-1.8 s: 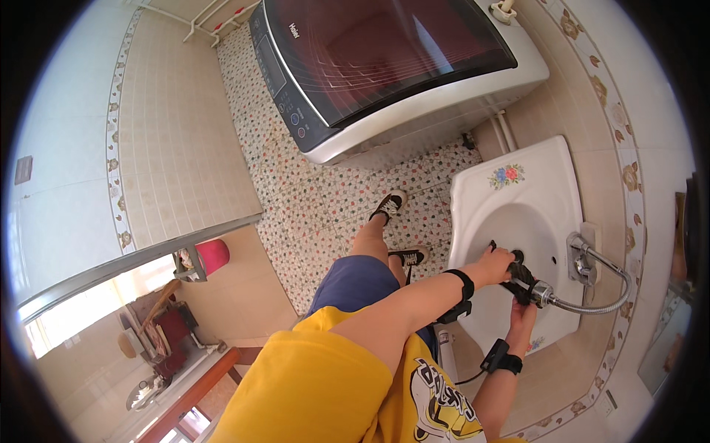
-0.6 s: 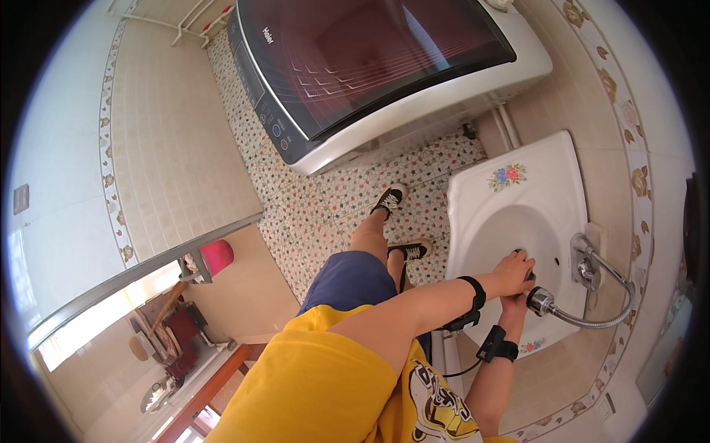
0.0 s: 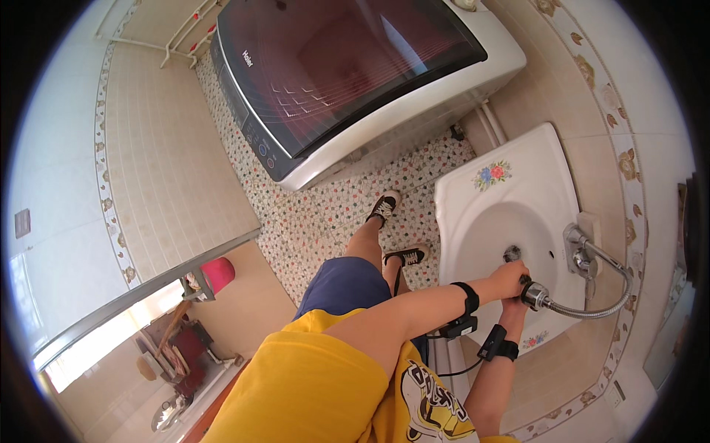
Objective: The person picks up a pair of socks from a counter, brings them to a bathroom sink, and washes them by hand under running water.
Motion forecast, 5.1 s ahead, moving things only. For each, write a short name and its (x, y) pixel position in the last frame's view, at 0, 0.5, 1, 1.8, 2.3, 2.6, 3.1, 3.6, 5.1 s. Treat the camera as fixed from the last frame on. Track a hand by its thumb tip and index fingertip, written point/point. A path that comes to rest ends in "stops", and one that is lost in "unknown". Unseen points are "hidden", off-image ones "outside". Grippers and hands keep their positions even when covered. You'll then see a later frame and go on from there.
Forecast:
dark striped cloth: (524, 282) (518, 269) (523, 283) (515, 280) (503, 272) (508, 273) (506, 262) (509, 272) (492, 282)
left hand: (524, 288)/(526, 279) (524, 270)/(519, 267) (523, 287)/(529, 278) (515, 286)/(520, 272) (518, 253)/(515, 255) (532, 252)/(529, 256) (495, 264)/(511, 254) (507, 256)/(507, 255) (504, 277)/(507, 260)
right hand: (530, 281)/(520, 272) (526, 271)/(518, 265) (528, 277)/(518, 270) (524, 275)/(518, 266) (508, 269)/(510, 261) (511, 284)/(512, 280) (525, 284)/(526, 276) (526, 299)/(526, 296) (511, 278)/(507, 269)

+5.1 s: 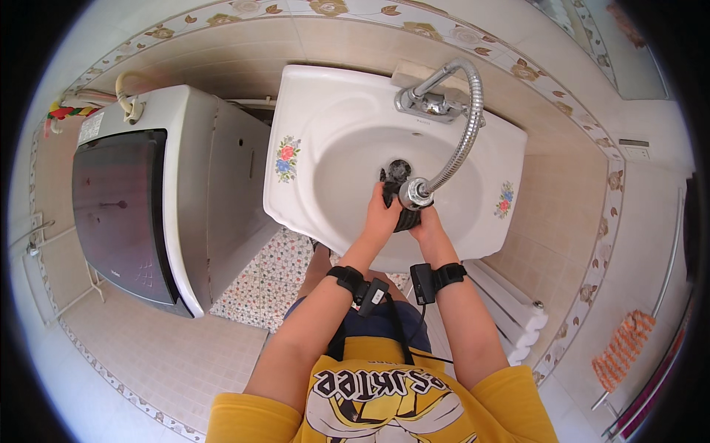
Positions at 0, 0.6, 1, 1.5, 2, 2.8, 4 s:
dark striped cloth: (403, 210) (404, 203) (401, 200) (402, 209) (403, 191) (385, 203) (385, 203)
left hand: (404, 198)/(393, 182) (410, 198)/(398, 184) (410, 199)/(397, 182) (404, 180)/(397, 184) (413, 198)/(403, 176) (368, 204)/(368, 195) (371, 187)/(364, 183)

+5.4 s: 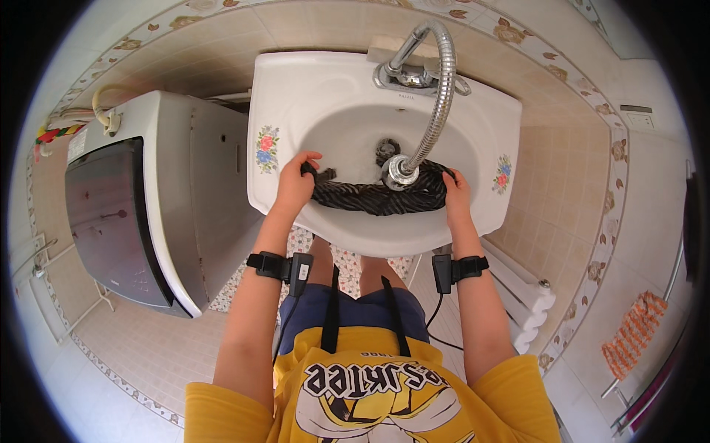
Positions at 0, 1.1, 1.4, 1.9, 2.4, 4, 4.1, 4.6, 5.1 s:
dark striped cloth: (375, 197) (404, 177) (402, 166) (398, 189) (397, 168) (390, 156) (390, 159) (391, 157) (393, 165)
left hand: (306, 178)/(320, 159) (354, 176)/(360, 166) (343, 171)/(351, 165) (346, 192)/(351, 184) (369, 176)/(367, 177) (396, 175)/(392, 172) (390, 175)/(386, 177) (395, 179)/(391, 180) (383, 173)/(378, 167)
right hand: (442, 174)/(440, 170) (431, 189)/(430, 185) (444, 179)/(446, 184) (426, 206)/(426, 204) (381, 182)/(386, 187) (406, 171)/(402, 173) (408, 171)/(404, 172) (400, 174)/(406, 167) (425, 171)/(426, 169)

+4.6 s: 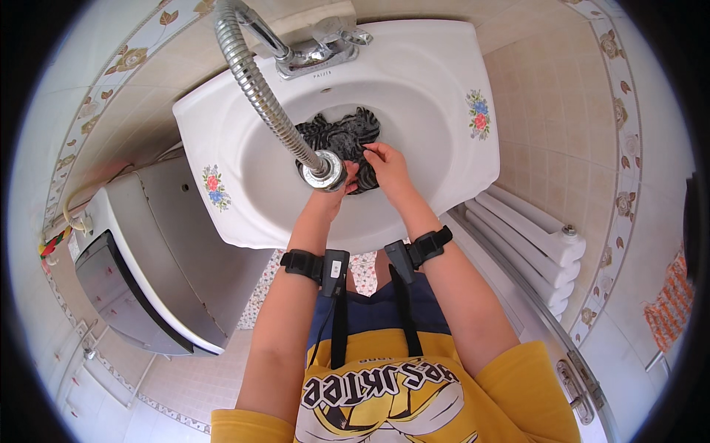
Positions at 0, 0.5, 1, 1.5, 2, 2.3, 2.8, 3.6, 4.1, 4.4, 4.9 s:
left hand: (356, 164)/(353, 166) (336, 165)/(329, 160) (325, 167)/(318, 138) (322, 170)/(305, 152) (322, 182)/(321, 171) (322, 169)/(318, 162) (316, 156)/(315, 152) (327, 151)/(325, 147) (341, 171)/(331, 133) (347, 169)/(332, 131) (349, 170)/(340, 141)
right hand: (362, 156)/(367, 145) (387, 143)/(390, 139) (378, 148)/(386, 119) (373, 163)/(364, 139) (376, 148)/(371, 127) (351, 167)/(351, 152) (351, 147)/(350, 148) (367, 150)/(373, 151) (356, 157)/(351, 126) (354, 158)/(356, 126) (354, 159)/(361, 128)

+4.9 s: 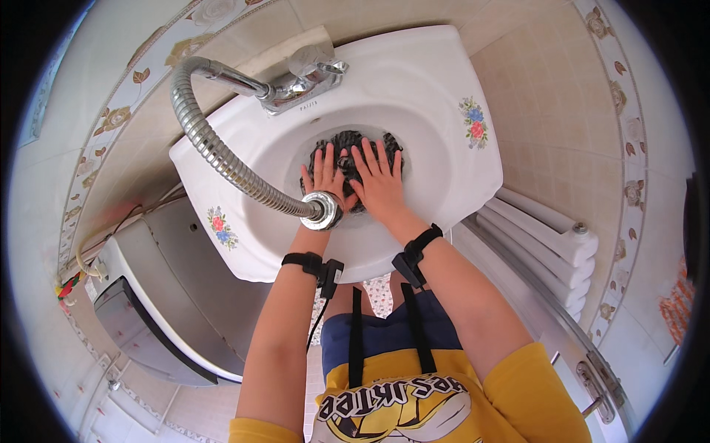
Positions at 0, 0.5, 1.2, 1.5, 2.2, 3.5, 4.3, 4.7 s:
left hand: (353, 195)/(340, 167) (348, 198)/(342, 156) (346, 202)/(336, 153) (349, 202)/(341, 152) (356, 213)/(339, 170) (355, 190)/(337, 147) (341, 206)/(331, 178) (325, 201)/(321, 183)
right hand: (356, 183)/(358, 151) (364, 192)/(362, 157) (355, 199)/(351, 159) (354, 188)/(354, 148) (361, 89)/(351, 126) (358, 175)/(356, 144) (370, 181)/(362, 155) (386, 170)/(383, 157)

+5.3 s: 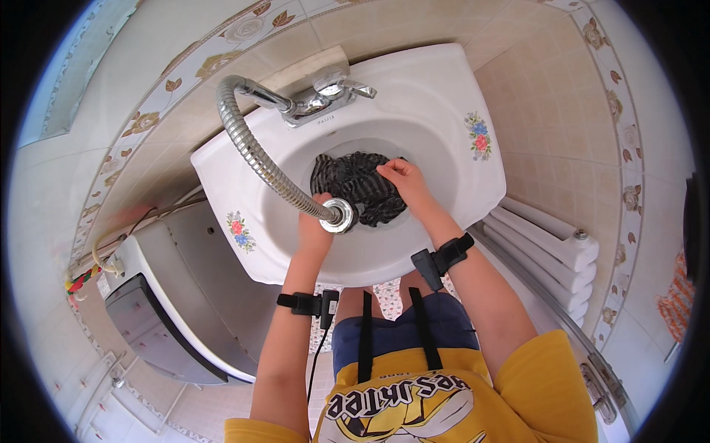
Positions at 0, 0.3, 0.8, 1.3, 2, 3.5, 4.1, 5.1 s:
dark striped cloth: (358, 186) (358, 187) (360, 182) (354, 184) (356, 179) (361, 184) (360, 202) (356, 183)
left hand: (337, 210)/(332, 208) (320, 207)/(313, 205) (353, 191)/(351, 186) (342, 205)/(321, 184) (364, 216)/(350, 173) (347, 220)/(345, 207) (296, 210)/(299, 208) (337, 209)/(338, 181)
right hand: (379, 171)/(382, 176) (397, 169)/(400, 162) (384, 175)/(384, 173) (390, 176)/(390, 155) (369, 209)/(366, 178) (396, 199)/(394, 181) (395, 177)/(396, 172) (388, 185)/(392, 178)

